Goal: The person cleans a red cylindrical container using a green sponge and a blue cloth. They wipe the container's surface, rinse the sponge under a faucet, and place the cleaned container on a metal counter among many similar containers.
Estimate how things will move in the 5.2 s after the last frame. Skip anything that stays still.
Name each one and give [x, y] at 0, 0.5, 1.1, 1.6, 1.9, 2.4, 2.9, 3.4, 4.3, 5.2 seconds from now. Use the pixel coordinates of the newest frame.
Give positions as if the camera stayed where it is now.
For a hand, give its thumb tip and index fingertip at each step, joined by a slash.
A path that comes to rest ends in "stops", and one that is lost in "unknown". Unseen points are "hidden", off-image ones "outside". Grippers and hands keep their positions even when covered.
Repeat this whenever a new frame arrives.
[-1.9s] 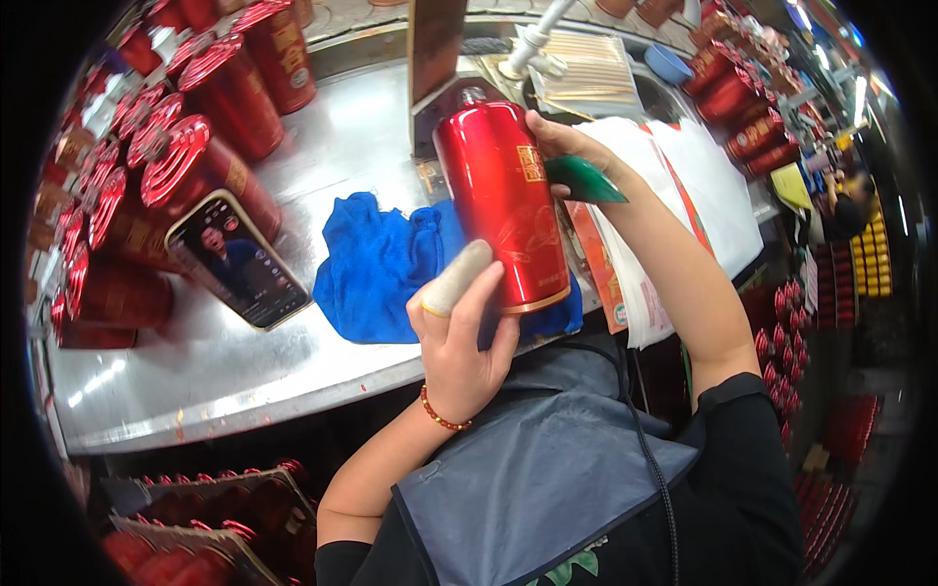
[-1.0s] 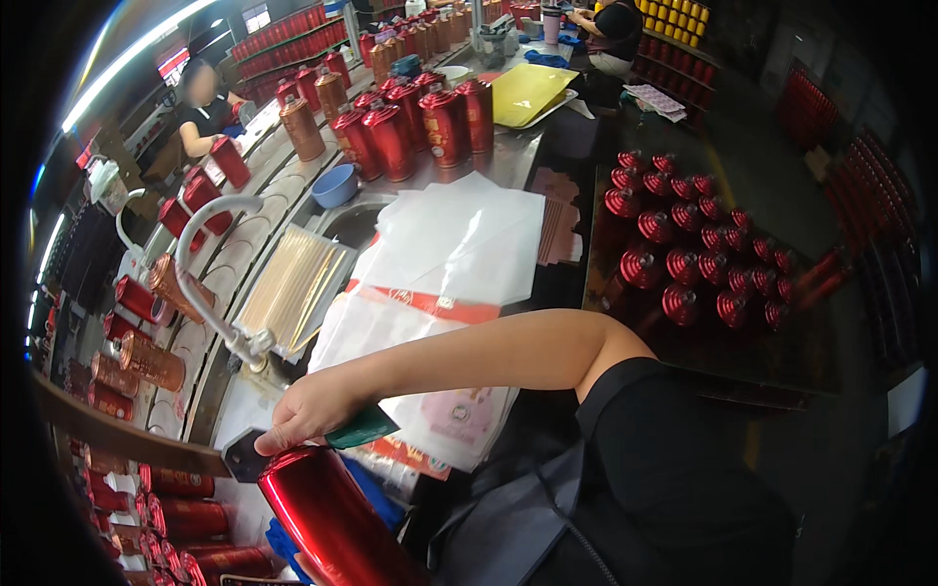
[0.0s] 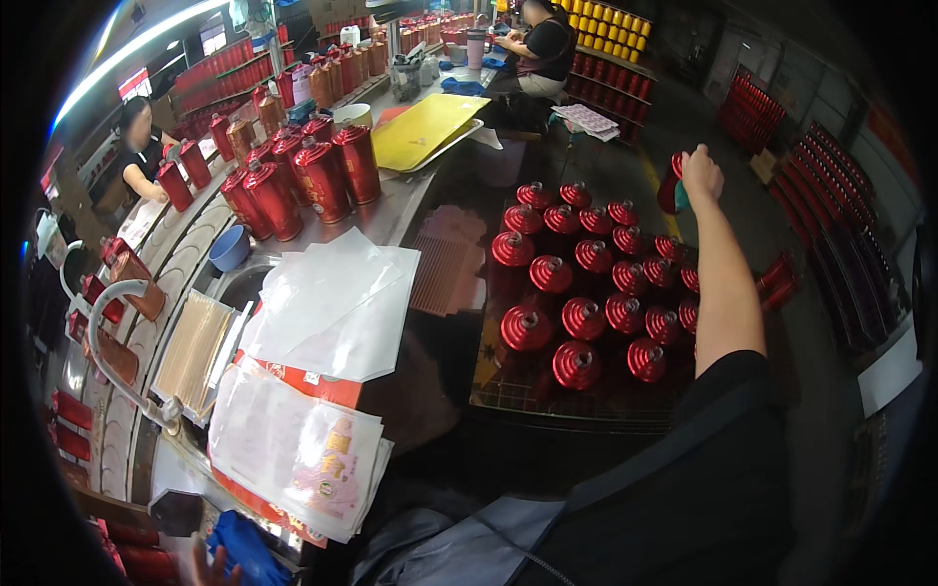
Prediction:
red bottle with gold label: [674, 183] [650, 220] hidden hidden hidden hidden hidden hidden hidden hidden
flat green scraper sponge: [682, 195] [651, 234] [500, 297] [139, 435] [116, 413] [132, 454] [142, 460] [155, 440] [131, 478] [144, 487]
left hand: outside/[189, 548] outside outside outside outside outside/[244, 583] outside outside outside/[251, 585] outside/[255, 584]
right hand: [682, 151]/[696, 154] [649, 206]/[659, 207] [611, 78]/[609, 76] [101, 436]/[94, 419] [98, 426]/[88, 411] [121, 478]/[95, 462] [121, 479]/[106, 469] [126, 456]/[126, 446] [115, 511]/[100, 481] [131, 516]/[101, 483]

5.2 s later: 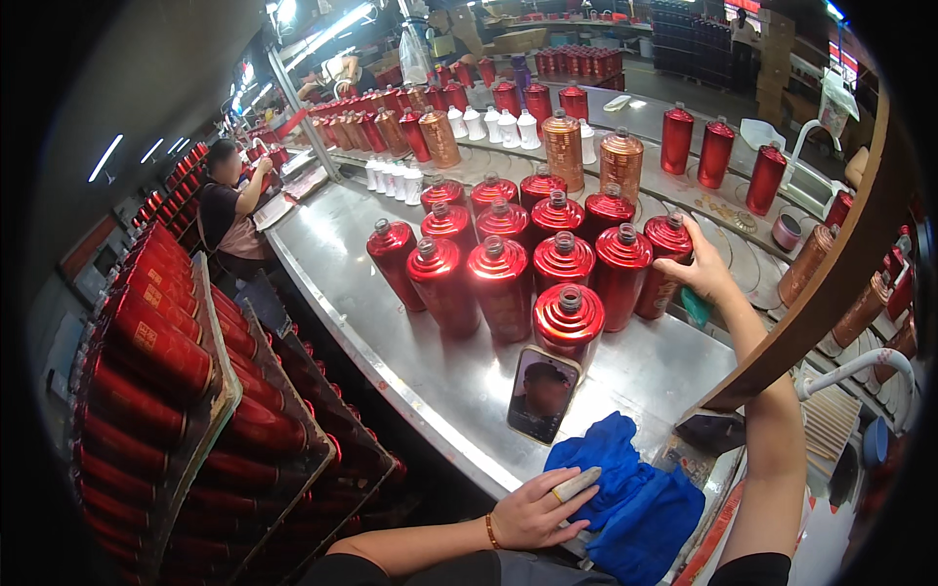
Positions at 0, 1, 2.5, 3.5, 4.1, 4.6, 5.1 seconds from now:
plain red bottle: [415, 136] [415, 136] [415, 136] [603, 167] [557, 77] [692, 533] [711, 523]
flat green scraper sponge: [695, 306] [761, 306] [760, 578] hidden outside [720, 571] [686, 585]
left hand: [586, 522]/[598, 488] [588, 519]/[600, 481] [478, 249]/[454, 205] [616, 162]/[580, 125] [510, 11]/[508, 5] [697, 426]/[722, 400] [693, 489]/[680, 436]
right hand: [654, 265]/[676, 212] [734, 251]/[738, 240] [775, 524]/[784, 500] [757, 556]/[762, 541] [793, 533]/[797, 514] [737, 525]/[718, 457] [681, 519]/[701, 480]

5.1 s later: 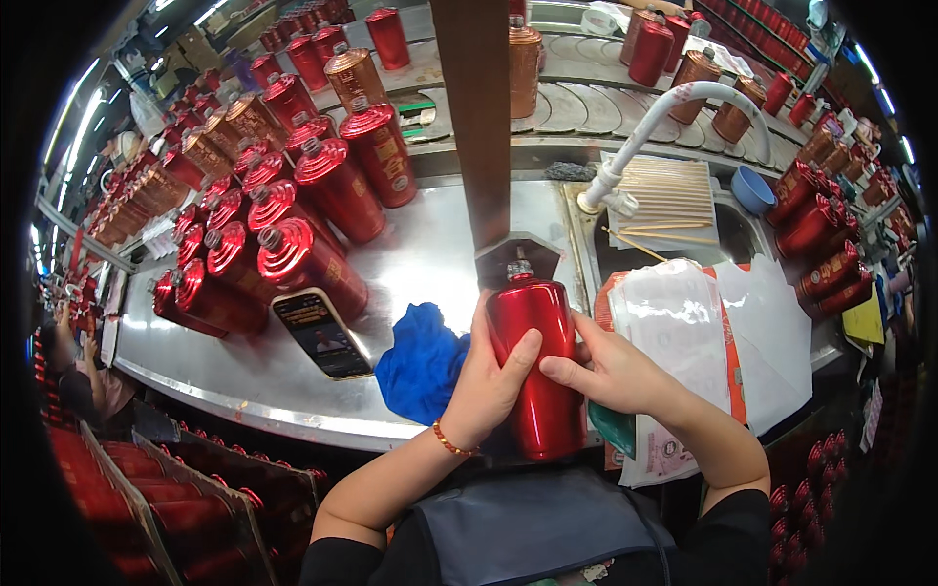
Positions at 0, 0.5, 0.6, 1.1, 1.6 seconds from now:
plain red bottle: [536, 363] [521, 348] [526, 348] [524, 348] hidden
flat green scraper sponge: [613, 426] [687, 409] [727, 425] [733, 468] [730, 472]
left hand: [533, 332]/[496, 291] [467, 312]/[462, 276] [488, 342]/[470, 290] [492, 359]/[457, 302] unknown
right hand: [539, 368]/[547, 318] [635, 359]/[635, 338] [688, 383]/[693, 365] [709, 429]/[735, 412] [715, 427]/[724, 421]

